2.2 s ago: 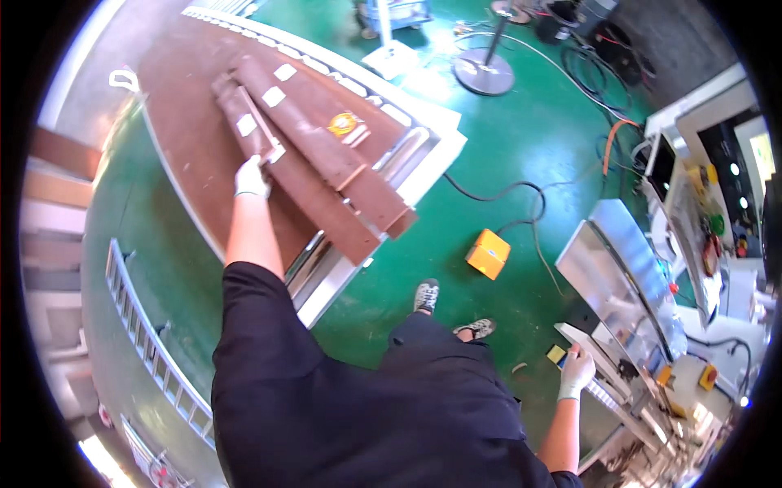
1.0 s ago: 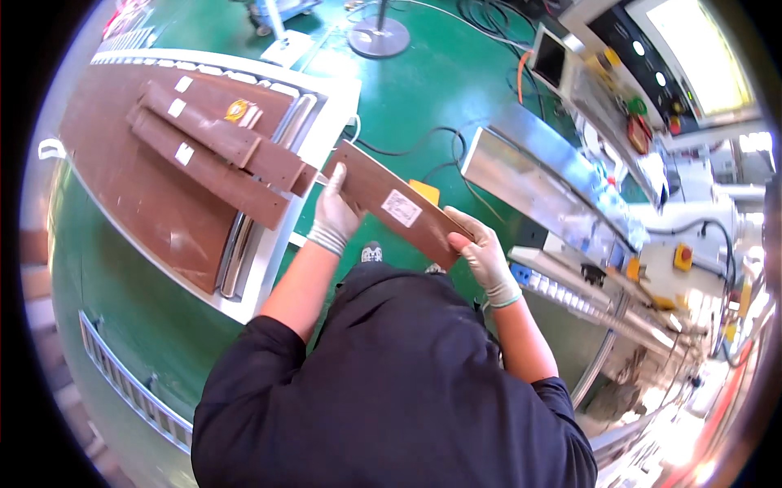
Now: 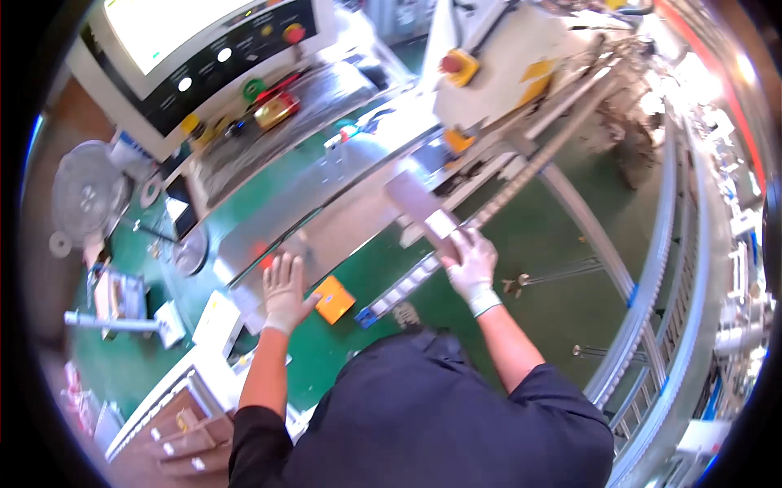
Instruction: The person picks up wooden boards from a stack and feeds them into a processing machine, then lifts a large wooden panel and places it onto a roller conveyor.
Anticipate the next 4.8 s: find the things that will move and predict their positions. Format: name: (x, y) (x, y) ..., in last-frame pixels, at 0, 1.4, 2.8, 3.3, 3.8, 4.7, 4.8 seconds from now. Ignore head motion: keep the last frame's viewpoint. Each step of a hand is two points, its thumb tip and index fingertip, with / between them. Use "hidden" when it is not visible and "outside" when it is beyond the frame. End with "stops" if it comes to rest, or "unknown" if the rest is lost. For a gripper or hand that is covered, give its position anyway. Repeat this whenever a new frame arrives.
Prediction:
short brown board with white label: (430, 216) (490, 158) hidden hidden hidden hidden hidden
long brown board with white label: (203, 471) (203, 471) (203, 471) (206, 480) (235, 471) (337, 331) (357, 309)
left hand: (316, 296)/(294, 258) (310, 305)/(288, 267) (276, 436)/(283, 427) (268, 442)/(275, 438) (262, 444)/(263, 425) (348, 320)/(356, 311) (364, 299)/(367, 289)
right hand: (444, 263)/(453, 235) (497, 178)/(499, 162) (355, 303)/(353, 291) (317, 346)/(315, 341) (304, 394)/(294, 386) (447, 315)/(458, 319) (456, 312)/(465, 319)

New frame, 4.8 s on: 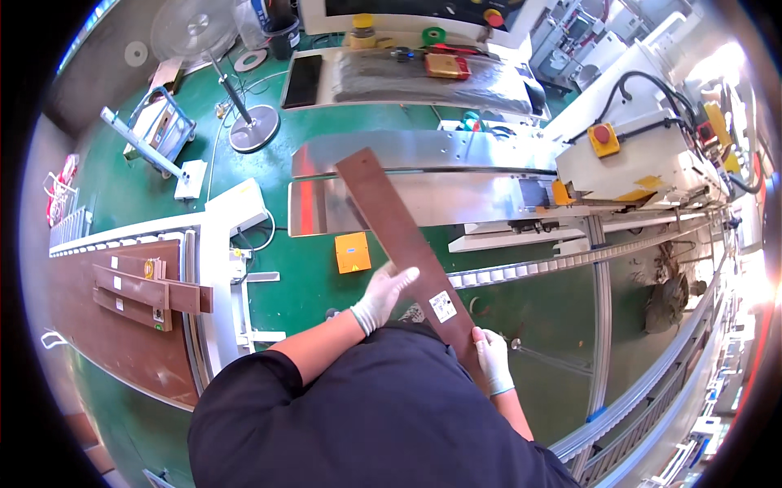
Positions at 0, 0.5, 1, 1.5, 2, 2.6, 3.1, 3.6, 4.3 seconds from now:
long brown board with white label: (422, 271) (504, 270) (507, 251) (555, 247) (597, 264) (629, 255) hidden hidden hidden
long brown board with white label and small green sticker: (122, 305) (122, 305) (122, 305) (122, 305) (122, 305) (122, 305) (122, 305) (122, 305) (138, 312)
left hand: (415, 268)/(420, 261) (478, 252)/(482, 257) (484, 233)/(487, 249) (532, 232)/(530, 246) (574, 226)/(571, 237) (536, 269)/(523, 262) (390, 287)/(375, 283) (196, 330)/(206, 332) (173, 330)/(178, 336)
right hand: (475, 329)/(476, 340) (510, 356)/(505, 365) (521, 348)/(516, 360) (561, 336)/(553, 348) (598, 313)/(590, 325) (585, 255)/(593, 247) (472, 290)/(467, 267) (435, 295)/(433, 272) (447, 295)/(445, 270)

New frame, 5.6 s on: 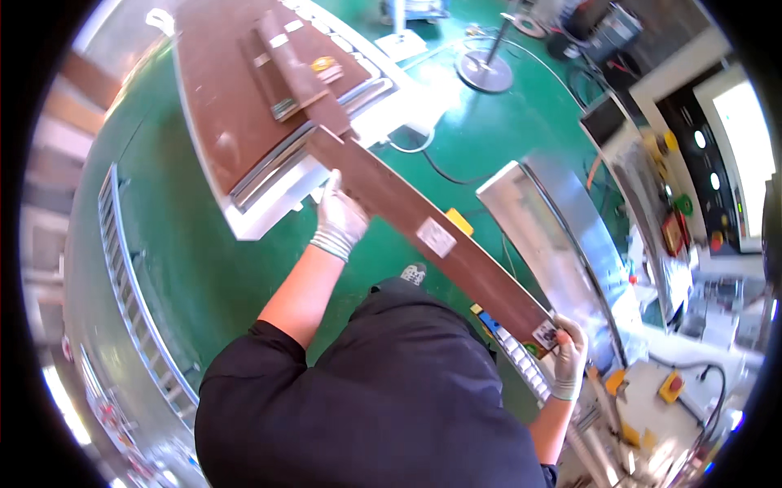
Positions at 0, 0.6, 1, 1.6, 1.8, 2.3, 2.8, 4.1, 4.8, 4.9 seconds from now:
long brown board with white label and small green sticker: (430, 232) (548, 368) (560, 389) (577, 416) (578, 431) (579, 452) (588, 469) hidden hidden hidden
long brown board with white label and dark green sticker: (264, 68) (264, 68) hidden hidden hidden hidden hidden (265, 66) (280, 107) (279, 110)
left hand: (339, 173)/(363, 169) (555, 327)/(550, 332) (572, 352)/(562, 361) (586, 380)/(577, 386) (593, 390)/(582, 395) (600, 411)/(591, 413) (553, 361)/(544, 349) (306, 129)/(286, 107) (296, 169)/(292, 168) (304, 167)/(310, 171)
right hand: (554, 331)/(551, 319) (466, 422)/(454, 428) (480, 435)/(463, 439) (506, 454)/(487, 459) (514, 460)/(497, 463) (535, 472)/(521, 471) (556, 396)/(560, 393) (492, 341)/(504, 321) (489, 336)/(502, 317) (487, 333)/(502, 314)

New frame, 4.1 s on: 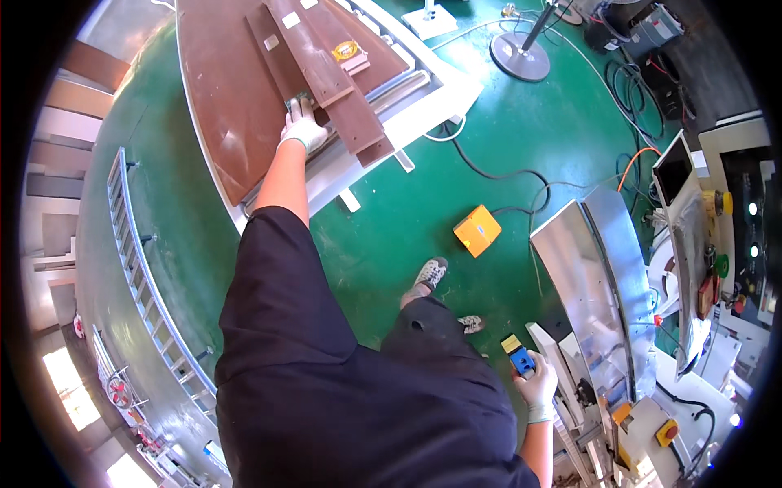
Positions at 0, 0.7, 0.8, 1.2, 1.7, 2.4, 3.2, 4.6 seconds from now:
long brown board with white label and dark green sticker: (275, 51) (260, 121) (259, 129) (275, 231) (413, 289) (561, 324) (593, 375) (583, 454)
left hand: (326, 125)/(302, 98) (315, 175)/(310, 172) (324, 173)/(331, 175) (356, 243)/(376, 239) (387, 245)/(415, 240) (479, 234)/(489, 225) (558, 358)/(560, 355) (591, 417)/(581, 418)
right hand: (514, 373)/(529, 355) (512, 367)/(528, 349) (511, 366)/(528, 346) (478, 317)/(482, 288) (482, 322)/(478, 292) (550, 372)/(562, 370) (507, 427)/(549, 416) (508, 478)/(500, 472)

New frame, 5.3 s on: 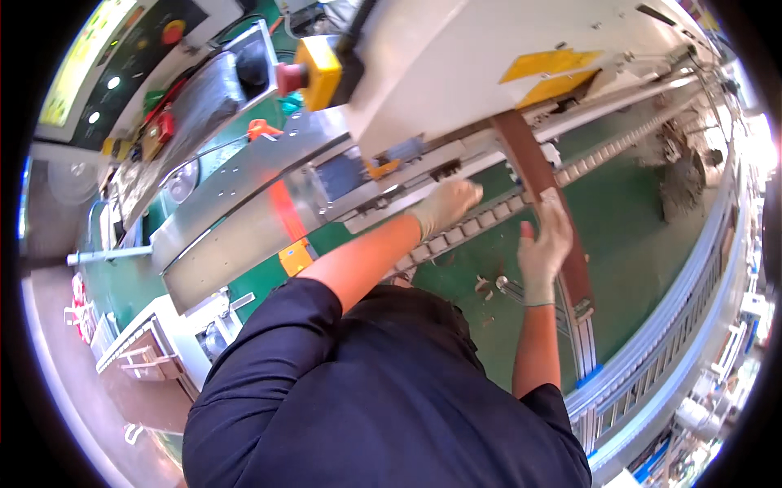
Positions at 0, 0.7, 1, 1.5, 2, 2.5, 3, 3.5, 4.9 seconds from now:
long brown board with white label: (139, 372) (139, 372) (139, 372) (141, 369) (149, 377) (170, 376) (180, 334) (297, 314) (489, 225)
left hand: (475, 197)/(469, 203) (260, 314)/(264, 311) (199, 340)/(207, 339) (167, 367)/(176, 365) (192, 372)/(199, 374) (218, 355)/(226, 340) (174, 314)/(178, 303) (294, 269)/(305, 279) (444, 166)/(453, 179)
right hand: (527, 227)/(541, 209) (337, 271)/(351, 265) (300, 286)/(319, 281) (302, 280)/(320, 280) (262, 304)/(265, 297) (210, 342)/(214, 331) (316, 336)/(322, 322) (406, 373)/(412, 380) (531, 295)/(528, 312)

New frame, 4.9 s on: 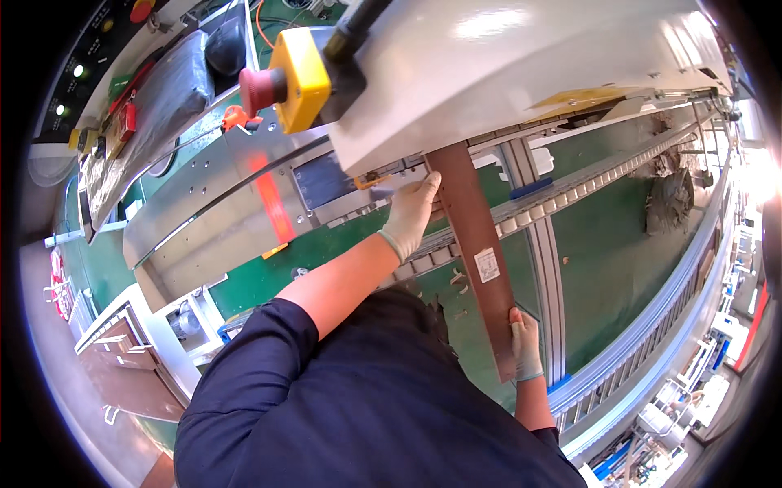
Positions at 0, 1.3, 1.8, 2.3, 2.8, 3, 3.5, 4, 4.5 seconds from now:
long brown board with white label: (126, 359) (126, 359) (130, 356) (133, 365) (149, 380) (159, 369) (163, 343) (260, 344) (285, 308)
left hand: (436, 173)/(444, 185) (232, 312)/(234, 304) (160, 355)/(167, 354) (171, 357)/(176, 355) (190, 358)/(198, 339) (162, 355)/(163, 341) (143, 291)/(148, 279) (269, 275)/(282, 272) (289, 236)/(306, 248)
right hand: (512, 309)/(508, 323) (298, 279)/(312, 273) (245, 299)/(256, 290) (214, 308)/(224, 304) (194, 342)/(191, 327) (211, 334)/(218, 307) (382, 366)/(398, 361) (381, 390)/(386, 396) (403, 362)/(406, 366)

